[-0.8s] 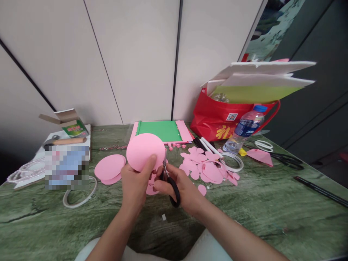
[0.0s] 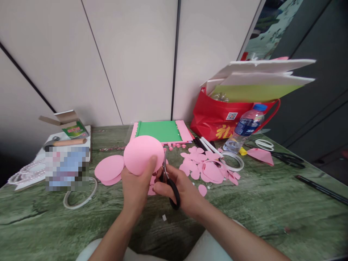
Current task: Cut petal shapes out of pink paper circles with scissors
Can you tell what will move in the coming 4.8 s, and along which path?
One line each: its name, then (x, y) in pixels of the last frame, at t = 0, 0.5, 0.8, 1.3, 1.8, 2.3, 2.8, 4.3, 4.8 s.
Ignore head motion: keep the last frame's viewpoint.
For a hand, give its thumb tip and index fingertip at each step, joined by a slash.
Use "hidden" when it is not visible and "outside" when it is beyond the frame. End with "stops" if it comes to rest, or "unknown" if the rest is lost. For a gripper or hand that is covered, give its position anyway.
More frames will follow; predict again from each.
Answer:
pink paper circle: (144, 154) (144, 155) (143, 155) (144, 155) (146, 155) (146, 154) (146, 154) (149, 151) (150, 149)
left hand: (155, 157)/(151, 158) (156, 159)/(150, 161) (156, 158)/(149, 157) (155, 159)/(150, 159) (158, 159)/(152, 158) (158, 159)/(155, 164) (157, 159)/(154, 168) (162, 161)/(160, 166) (161, 159)/(157, 176)
right hand: (153, 189)/(160, 182) (154, 188)/(160, 182) (153, 187)/(160, 182) (152, 188)/(161, 183) (152, 188)/(162, 175) (153, 186)/(162, 178) stops

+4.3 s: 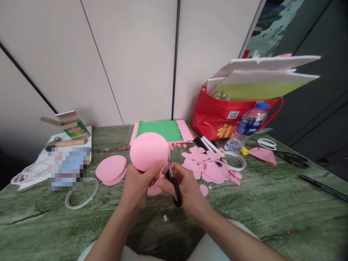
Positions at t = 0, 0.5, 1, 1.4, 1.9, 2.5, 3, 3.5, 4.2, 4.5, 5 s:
left hand: (163, 161)/(161, 167) (162, 159)/(158, 176) (164, 162)/(163, 170) (165, 163)/(162, 172) (164, 163)/(163, 171) (163, 162)/(160, 170) (161, 158)/(158, 173) (163, 163)/(161, 170) (162, 161)/(155, 174) (160, 159)/(153, 174) (162, 160)/(156, 175)
right hand: (154, 186)/(164, 176) (155, 184)/(164, 178) (156, 184)/(166, 170) (156, 182)/(166, 171) (157, 182)/(167, 173) (157, 182)/(167, 174) (157, 182)/(165, 178) (158, 182)/(166, 170) (158, 182)/(167, 173) stops

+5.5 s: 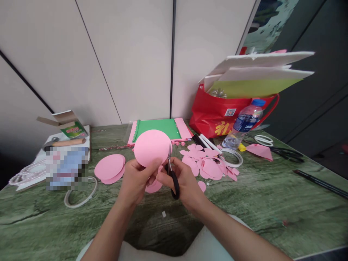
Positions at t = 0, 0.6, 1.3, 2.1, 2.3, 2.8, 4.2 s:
right hand: (155, 179)/(164, 168) (155, 179)/(164, 170) (153, 180)/(160, 174) (157, 177)/(163, 167) stops

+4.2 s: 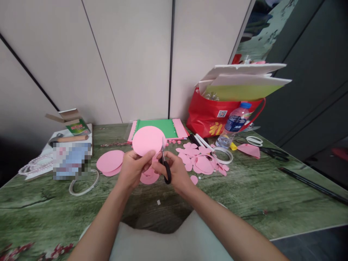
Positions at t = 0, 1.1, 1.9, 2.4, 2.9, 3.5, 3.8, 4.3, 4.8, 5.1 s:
right hand: (151, 167)/(158, 161) (148, 169)/(156, 159) (150, 166)/(157, 158) (151, 166)/(157, 158) (148, 169)/(156, 160) (148, 171)/(156, 157) (148, 169)/(157, 157) (148, 170)/(155, 158) stops

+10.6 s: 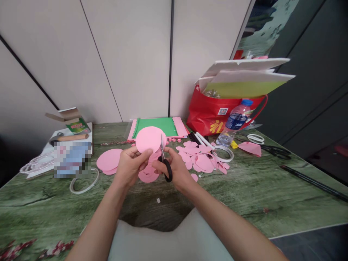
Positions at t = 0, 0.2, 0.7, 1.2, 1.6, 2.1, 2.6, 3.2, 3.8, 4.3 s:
right hand: (150, 163)/(158, 152) (151, 162)/(158, 152) (149, 166)/(157, 153) (148, 166)/(157, 152) (148, 166)/(158, 153) (145, 170)/(155, 155) (147, 171)/(155, 153) (148, 169)/(156, 155) (145, 174)/(153, 157) (147, 172)/(154, 164)

